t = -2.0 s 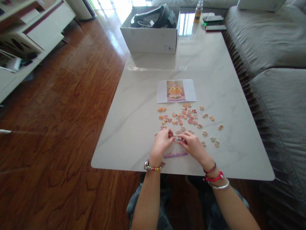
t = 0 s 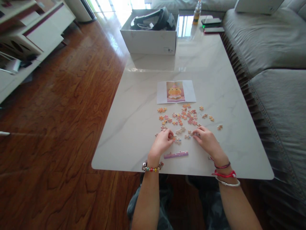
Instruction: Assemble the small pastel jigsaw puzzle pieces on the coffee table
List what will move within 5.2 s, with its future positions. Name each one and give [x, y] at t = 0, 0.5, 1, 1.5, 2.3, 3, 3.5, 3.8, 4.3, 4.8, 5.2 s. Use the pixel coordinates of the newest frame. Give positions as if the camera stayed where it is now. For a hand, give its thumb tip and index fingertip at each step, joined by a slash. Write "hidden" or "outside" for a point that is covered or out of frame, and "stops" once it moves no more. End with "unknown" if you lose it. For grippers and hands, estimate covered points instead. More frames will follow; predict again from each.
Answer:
pastel pink puzzle piece: [187, 137] [187, 137] [187, 137] [185, 138] [186, 137] [184, 140] [184, 141] [183, 139] [179, 140] stops
left hand: [171, 141]/[174, 138] [170, 142]/[174, 138] [170, 143]/[174, 138] [172, 141]/[174, 138] [177, 141]/[173, 136] [176, 140]/[173, 136] [177, 140]/[174, 136] [175, 141]/[174, 137] stops
right hand: [194, 136]/[192, 135] [193, 137]/[192, 136] [193, 136]/[193, 136] [186, 140]/[183, 142] [187, 139]/[182, 136] [186, 141]/[183, 141] [185, 140]/[183, 142] [181, 143]/[179, 139] [181, 142]/[178, 141] [183, 140]/[179, 136] [183, 139]/[177, 135]

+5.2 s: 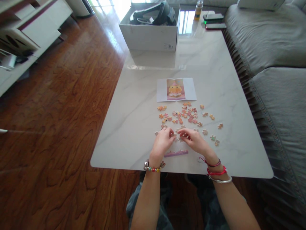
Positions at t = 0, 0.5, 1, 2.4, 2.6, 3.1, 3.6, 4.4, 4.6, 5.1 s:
pinkish beige puzzle piece: [183, 128] [183, 128] [183, 128] [183, 128] [183, 128] [183, 128] [183, 128] [185, 128] [186, 128] [178, 135]
left hand: [174, 138]/[174, 136] [181, 139]/[181, 138] [181, 138]/[181, 136] [173, 137]/[177, 136] [173, 138]/[175, 137] [170, 135]/[173, 134] [167, 134]/[173, 133] [172, 140]/[173, 137] [172, 140]/[173, 138] [175, 138]/[173, 137]
right hand: [183, 138]/[177, 134] [183, 139]/[178, 134] [182, 139]/[181, 139] [187, 137]/[184, 135] [187, 136]/[182, 134] [199, 129]/[196, 126] [194, 131]/[192, 127] [186, 131]/[185, 128] [187, 130]/[185, 128] [180, 135]/[178, 137]

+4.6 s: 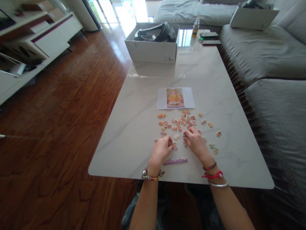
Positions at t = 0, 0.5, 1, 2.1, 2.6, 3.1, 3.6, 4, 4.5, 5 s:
pastel pink puzzle piece: [185, 144] [185, 144] [185, 144] [185, 144] [185, 144] [185, 144] [178, 146] [182, 142] [179, 146] [178, 145]
pinkish beige puzzle piece: [185, 135] [178, 143] hidden hidden hidden hidden hidden hidden hidden hidden
cream puzzle piece: [176, 136] [176, 136] [177, 137] [180, 142] [179, 146] [183, 138] stops
right hand: [186, 138]/[184, 136] [179, 142]/[177, 145] [180, 140]/[177, 138] [186, 144]/[181, 143] [185, 146]/[179, 146] [187, 140]/[183, 136] [180, 147]/[177, 147] [184, 143]/[183, 141] [181, 147]/[181, 146] [180, 146]/[179, 146]

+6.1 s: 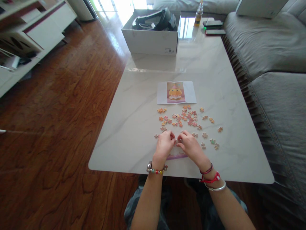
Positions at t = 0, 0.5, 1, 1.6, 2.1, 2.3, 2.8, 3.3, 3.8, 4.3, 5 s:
pastel pink puzzle piece: [177, 141] [186, 139] hidden hidden hidden hidden hidden hidden hidden hidden hidden
cream puzzle piece: [183, 132] [183, 132] [183, 133] [179, 141] [178, 141] hidden hidden hidden hidden hidden hidden
left hand: [174, 141]/[175, 139] [172, 142]/[175, 139] [172, 142]/[175, 139] [172, 142]/[175, 139] [174, 142]/[175, 140] [173, 141]/[174, 139] [174, 139]/[176, 136] [180, 140]/[178, 131] [176, 143]/[176, 139] stops
right hand: [179, 144]/[178, 142] [188, 131]/[186, 132] [185, 134]/[184, 134] [179, 140]/[179, 141] [178, 140]/[178, 141] [178, 141]/[178, 144] [185, 137]/[182, 136] [183, 142]/[183, 144] [184, 141]/[180, 140] stops

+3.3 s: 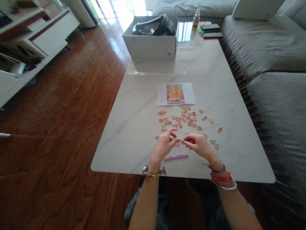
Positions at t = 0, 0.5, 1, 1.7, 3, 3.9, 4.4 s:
left hand: [179, 141]/[178, 132] [176, 144]/[176, 140] [176, 144]/[175, 140] [175, 143]/[175, 139] [175, 143]/[175, 139] [179, 141]/[183, 142] [177, 143]/[176, 144]
right hand: [183, 143]/[183, 144] [184, 141]/[180, 141] [183, 141]/[180, 141] [184, 141]/[182, 141] [182, 141]/[183, 142] [192, 136]/[190, 133] [188, 137]/[185, 138]

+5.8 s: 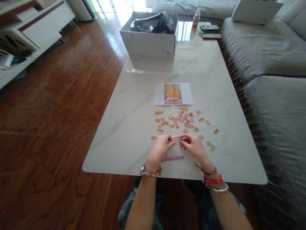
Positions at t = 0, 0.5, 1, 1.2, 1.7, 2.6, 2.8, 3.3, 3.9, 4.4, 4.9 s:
right hand: [180, 142]/[178, 140] [186, 140]/[185, 139] [183, 139]/[180, 141] [183, 139]/[179, 141] [182, 141]/[179, 143] [183, 143]/[181, 141] [186, 144]/[185, 142] [184, 144]/[183, 141] [187, 143]/[184, 141] [186, 145]/[182, 142] [182, 148]/[182, 146]

